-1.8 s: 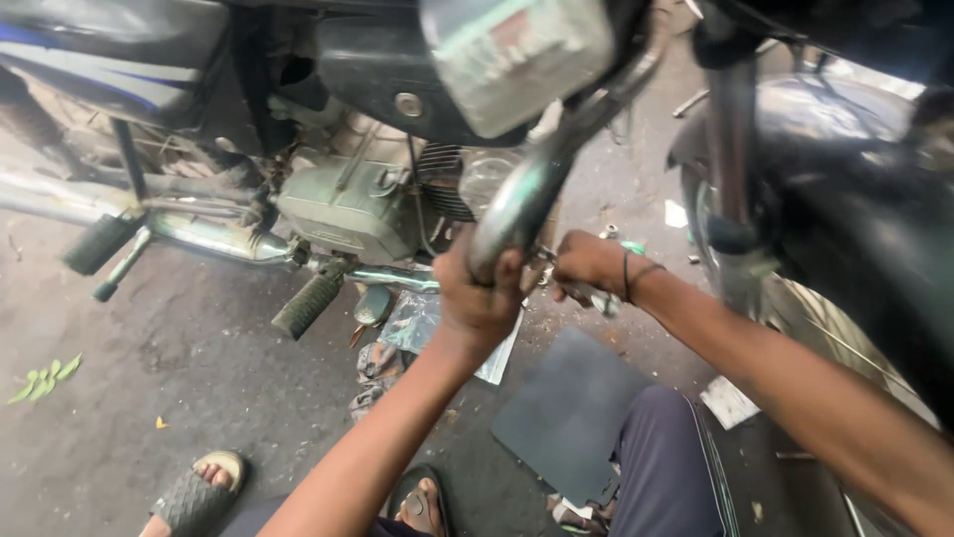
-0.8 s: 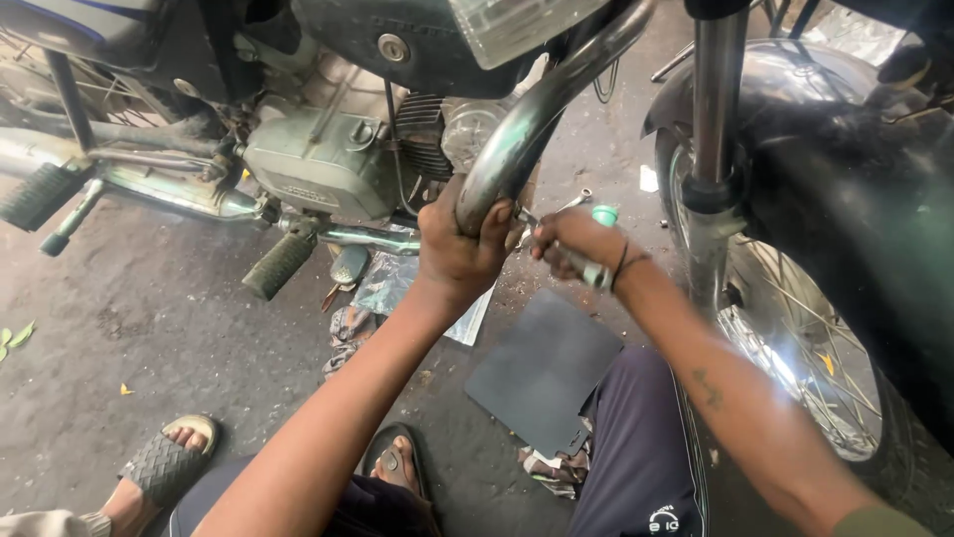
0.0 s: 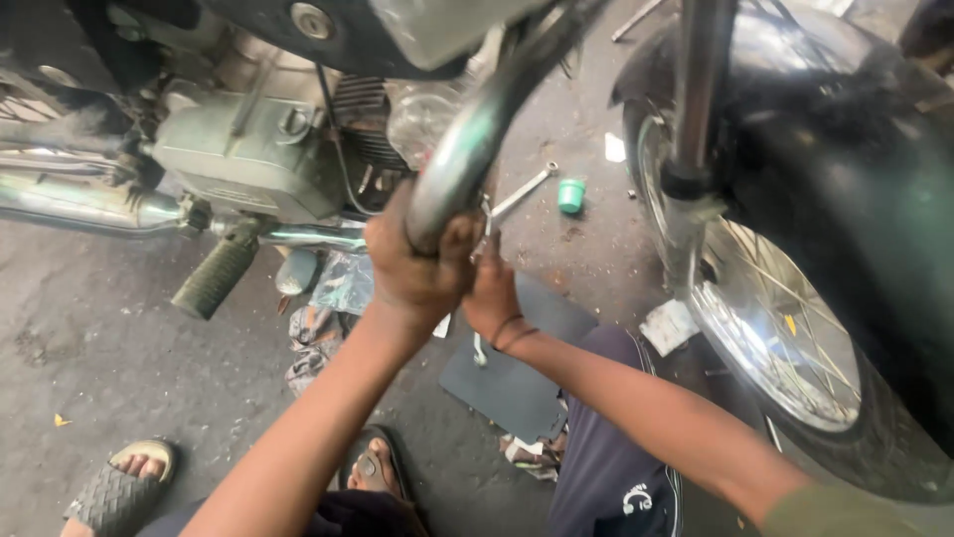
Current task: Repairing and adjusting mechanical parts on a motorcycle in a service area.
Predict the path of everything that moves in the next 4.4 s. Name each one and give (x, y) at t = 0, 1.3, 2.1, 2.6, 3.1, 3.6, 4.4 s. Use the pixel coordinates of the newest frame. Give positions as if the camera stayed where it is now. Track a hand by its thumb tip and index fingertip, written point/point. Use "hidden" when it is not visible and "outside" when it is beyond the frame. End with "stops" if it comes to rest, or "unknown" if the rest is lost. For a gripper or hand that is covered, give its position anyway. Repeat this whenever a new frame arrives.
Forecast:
long steel ring spanner: (483, 286) (520, 247) (506, 287) (513, 261) (489, 294) (519, 248) (481, 283)
left hand: (471, 221)/(446, 196) (467, 219)/(445, 203) (466, 222)/(439, 199) (466, 219)/(440, 198) (470, 225)/(436, 201) (452, 210)/(431, 193) (448, 209)/(432, 196)
right hand: (456, 262)/(481, 218) (493, 226)/(491, 237) (495, 245)/(490, 223) (487, 238)/(485, 247) (476, 261)/(493, 219) (487, 231)/(490, 243) (471, 254)/(481, 212)

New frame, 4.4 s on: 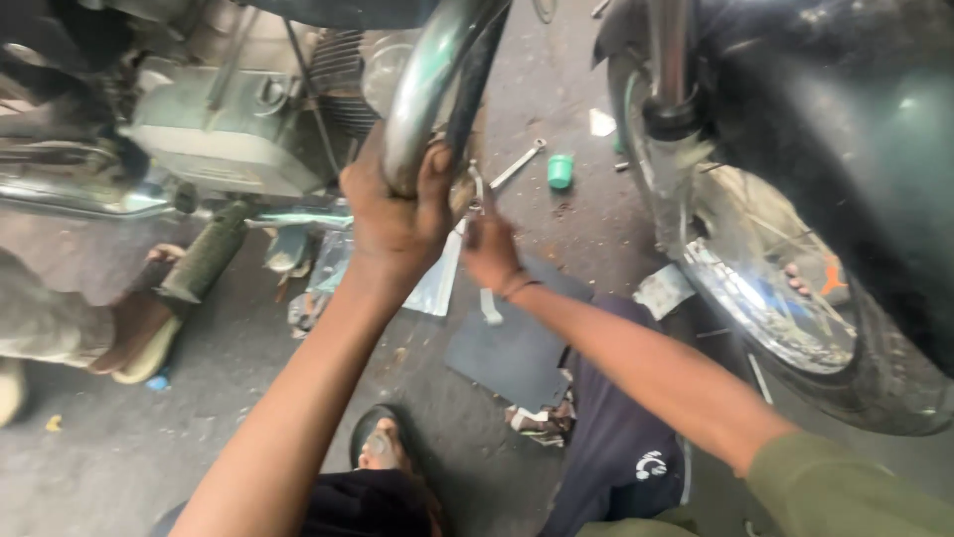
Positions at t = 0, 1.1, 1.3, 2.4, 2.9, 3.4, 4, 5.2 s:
long steel ring spanner: (481, 248) (542, 159) (537, 186) (511, 253) (541, 166) (537, 139) (479, 259) (528, 169)
left hand: (441, 149)/(425, 140) (458, 157)/(431, 140) (449, 158)/(427, 138) (457, 154)/(420, 126) (453, 151)/(427, 142) (455, 156)/(426, 145) (455, 154)/(430, 150) (413, 186)/(398, 186)
right hand: (469, 219)/(477, 176) (497, 157)/(496, 169) (491, 179)/(492, 192) (488, 204)/(491, 183) (495, 169)/(496, 185) (495, 156)/(494, 173) (456, 226)/(475, 186) (486, 173)/(486, 183)

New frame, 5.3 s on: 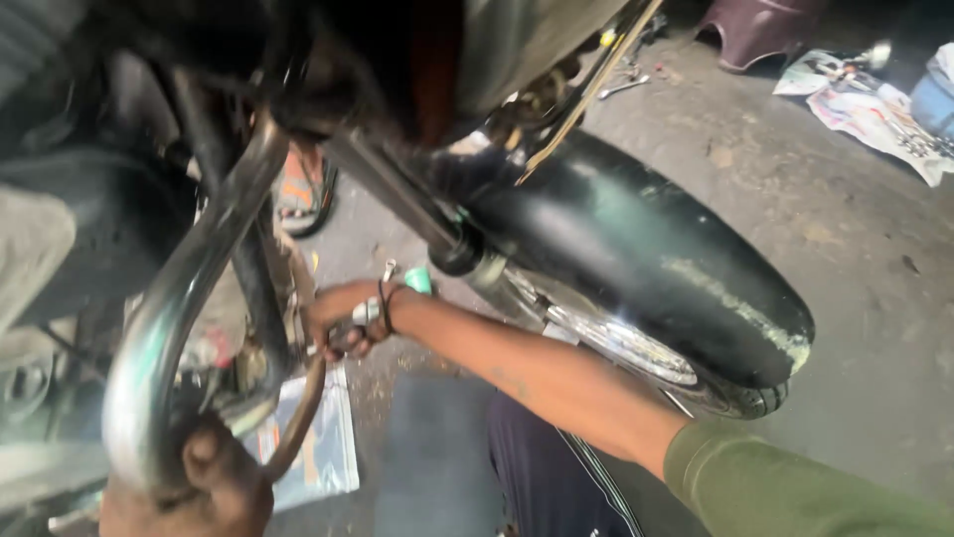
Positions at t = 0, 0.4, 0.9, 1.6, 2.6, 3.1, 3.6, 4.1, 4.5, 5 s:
long steel ring spanner: (343, 327) (356, 306) (370, 406) (390, 334) (375, 411) (386, 343) (373, 316) (384, 392) (378, 340) (381, 389)
left hand: (219, 387)/(214, 384) (237, 371)/(227, 377) (251, 382)/(237, 381) (254, 381)/(234, 361) (254, 385)/(238, 379) (246, 384)/(237, 381) stops
right hand: (316, 345)/(321, 350) (338, 336)/(342, 338) (356, 386)/(347, 332) (353, 340)/(365, 350) (361, 384)/(355, 327) (356, 349)/(363, 350) (342, 329)/(342, 334) (362, 361)/(353, 319) (346, 338)/(347, 345) (340, 364)/(343, 351)

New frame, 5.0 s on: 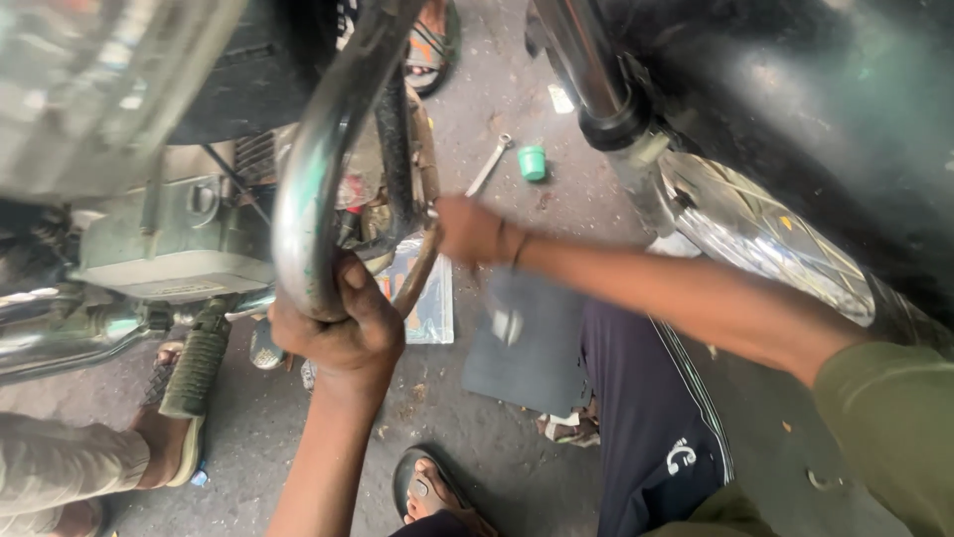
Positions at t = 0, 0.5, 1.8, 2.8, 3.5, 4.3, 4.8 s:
long steel ring spanner: (474, 273) (482, 277) (478, 274) (464, 273) (472, 255) (458, 197) (485, 272)
right hand: (437, 241)/(441, 229) (446, 232)/(432, 208) (445, 222)/(432, 202) (442, 240)/(438, 198) (470, 220)/(476, 203) (432, 219)/(426, 213) (450, 232)/(441, 200)

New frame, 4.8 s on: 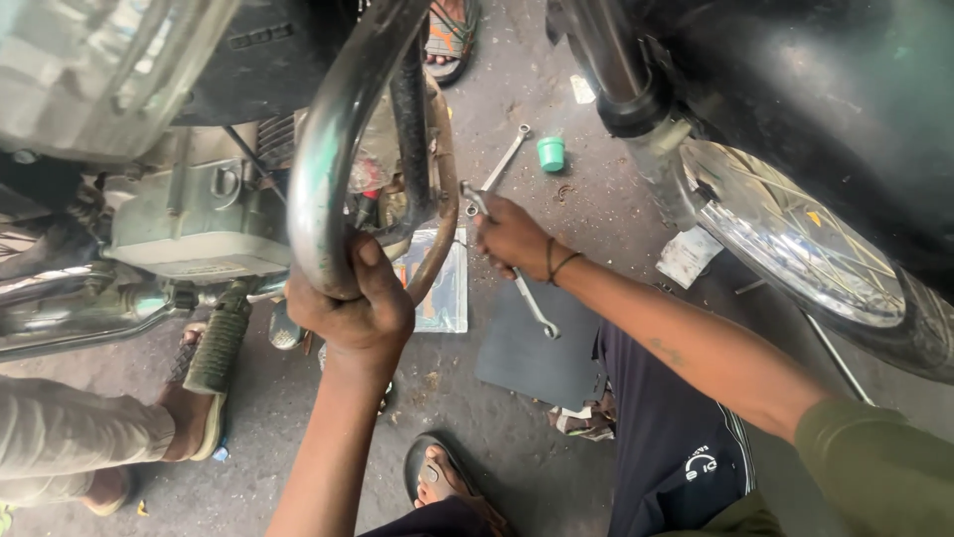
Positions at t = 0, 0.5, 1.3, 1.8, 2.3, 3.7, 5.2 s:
long steel ring spanner: (511, 264) (493, 240) (479, 267) (503, 266) (501, 192) (482, 258) (481, 264)
left hand: (366, 235)/(358, 232) (367, 232)/(360, 228) (373, 232)/(367, 230) (366, 231)/(346, 212) (368, 231)/(343, 202) (373, 227)/(354, 209) (366, 225)/(361, 224)
right hand: (478, 223)/(469, 191) (454, 202)/(458, 218) (466, 235)/(465, 186) (468, 215)/(466, 207) (457, 196)/(461, 208) (468, 230)/(457, 181) (466, 228)/(457, 194)

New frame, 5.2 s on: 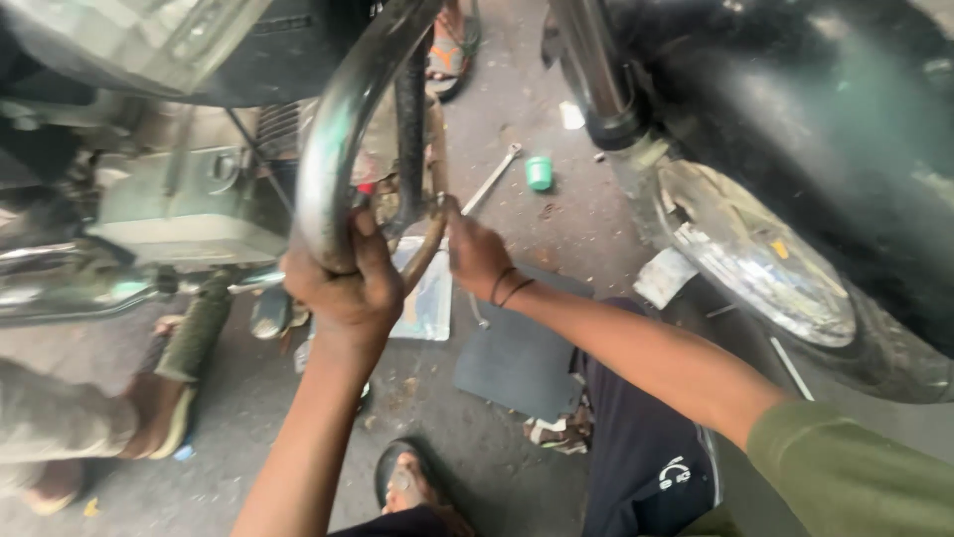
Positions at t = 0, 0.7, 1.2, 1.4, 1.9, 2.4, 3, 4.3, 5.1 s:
long steel ring spanner: (462, 265) (493, 192) (458, 183) (512, 265) (500, 274) (509, 174) (484, 116) (497, 179) (464, 284)
left hand: (358, 205)/(352, 205) (353, 203)/(369, 244) (361, 210)/(342, 212) (386, 220)/(359, 219) (503, 325)/(531, 351) (434, 245)/(466, 222) (411, 238)/(419, 221) (390, 244)/(421, 215) (438, 248)/(461, 234)
right hand: (450, 230)/(443, 196) (442, 211)/(447, 204) (438, 195)/(456, 173) (491, 183)/(486, 189) (497, 214)/(480, 191) (483, 160)/(476, 181) (443, 142)/(447, 161) (465, 172)/(462, 187) (453, 280)/(451, 271)

